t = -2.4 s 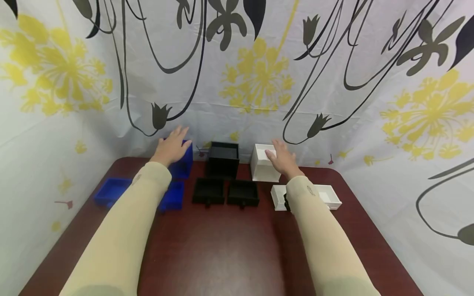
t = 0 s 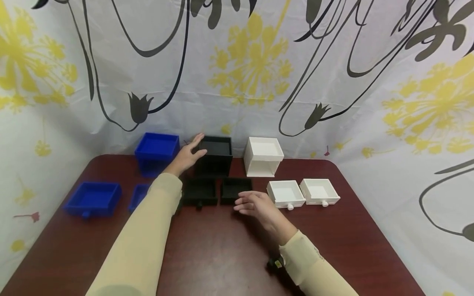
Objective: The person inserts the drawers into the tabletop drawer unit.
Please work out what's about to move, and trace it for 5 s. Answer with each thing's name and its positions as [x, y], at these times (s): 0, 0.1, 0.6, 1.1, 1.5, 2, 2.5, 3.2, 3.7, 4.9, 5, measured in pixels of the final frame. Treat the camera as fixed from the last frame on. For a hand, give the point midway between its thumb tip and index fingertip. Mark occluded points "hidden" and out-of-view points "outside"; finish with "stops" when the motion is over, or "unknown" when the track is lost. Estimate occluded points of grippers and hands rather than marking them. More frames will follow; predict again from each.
small black drawer with knob: [199, 192] [199, 192] [199, 192] [199, 192] [199, 192] [199, 192] [199, 192] [199, 192] [199, 190] [214, 185] [214, 185]
right hand: [246, 196] [246, 198] [250, 207] [242, 207] [240, 205] [239, 203] [231, 208] [200, 203] [202, 200] [215, 195] [215, 194]

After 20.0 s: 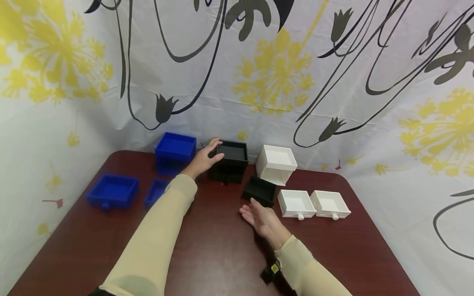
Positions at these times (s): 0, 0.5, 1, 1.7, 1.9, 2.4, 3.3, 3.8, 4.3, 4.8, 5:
small black drawer with knob: [259, 192] [259, 190] [256, 186] [243, 185] [240, 182] [233, 179] [231, 176] stops
right hand: [254, 201] [259, 198] [257, 195] [246, 194] [242, 192] [235, 188] [234, 185] stops

